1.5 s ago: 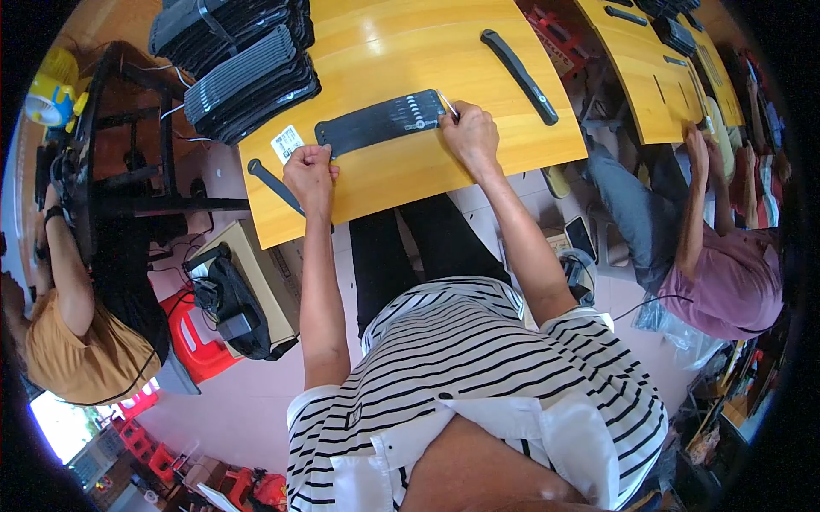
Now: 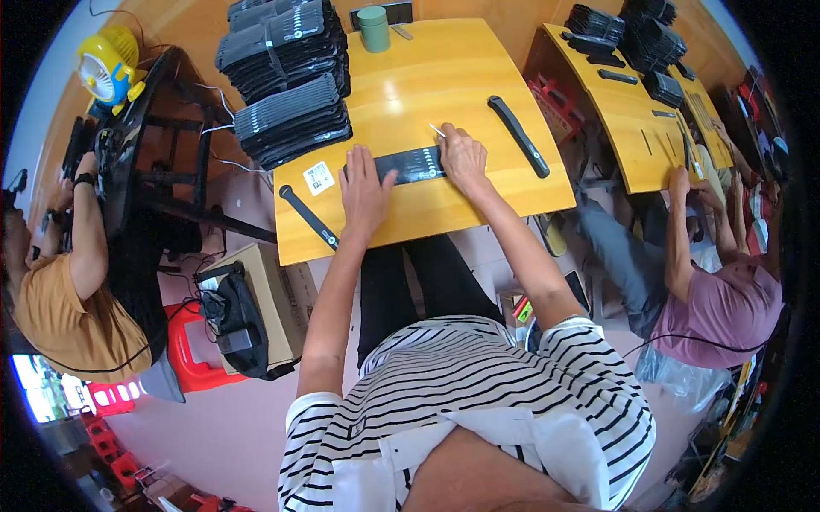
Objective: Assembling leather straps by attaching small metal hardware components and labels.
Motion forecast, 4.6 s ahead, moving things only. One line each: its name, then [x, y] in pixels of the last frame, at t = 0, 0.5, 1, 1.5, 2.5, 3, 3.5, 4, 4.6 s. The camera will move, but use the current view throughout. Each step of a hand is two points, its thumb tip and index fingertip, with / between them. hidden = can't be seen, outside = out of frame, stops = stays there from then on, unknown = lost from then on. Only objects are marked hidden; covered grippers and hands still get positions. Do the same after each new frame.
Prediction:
single black strap with white logo: [309, 218] [309, 218] [310, 214] [324, 261] [295, 243] [285, 245] [281, 263] [293, 275] [297, 277]
small metal-tipped hand tool: [441, 133] [455, 135] [349, 257] [354, 258] [370, 260] [368, 262] [365, 259] hidden hidden
left hand: [385, 172]/[360, 150] [356, 183]/[329, 167] [304, 269]/[318, 264] [338, 252]/[353, 250] [326, 244]/[338, 234] [328, 245]/[334, 233] [329, 246]/[331, 236] [336, 244]/[332, 240] [345, 234]/[339, 232]
right hand: [441, 138]/[450, 137] [443, 139]/[451, 131] [355, 251]/[339, 233] [380, 278]/[362, 254] [378, 265]/[357, 243] [374, 262]/[356, 244] [375, 261]/[359, 238] [378, 261]/[361, 241] [382, 247]/[369, 225]

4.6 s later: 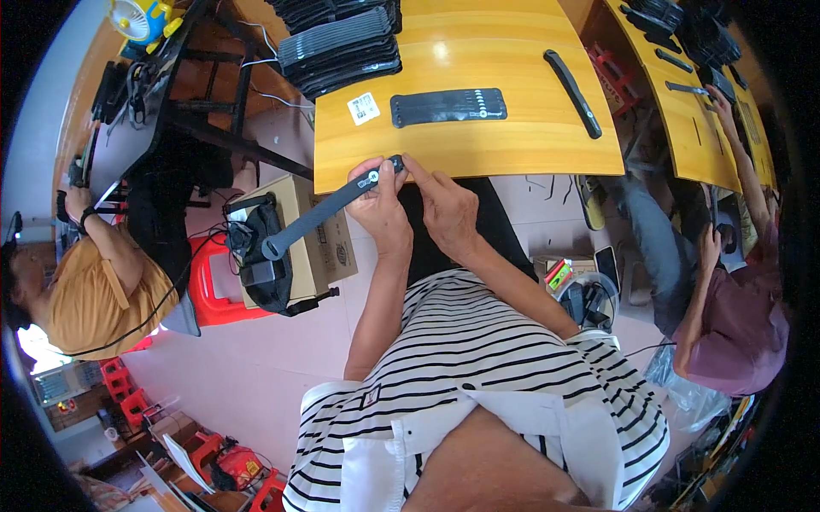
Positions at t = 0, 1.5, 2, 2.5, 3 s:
single black strap with white logo: [331, 205] [313, 190] [318, 168] [333, 146] [343, 125]
left hand: [387, 163]/[381, 161] [390, 162]/[389, 158] [391, 159]/[389, 158] [387, 146]/[396, 146] [390, 147]/[403, 161]
right hand: [424, 182]/[413, 157] [438, 169]/[403, 147] [432, 167]/[408, 145] [434, 169]/[409, 150] [435, 174]/[411, 153]

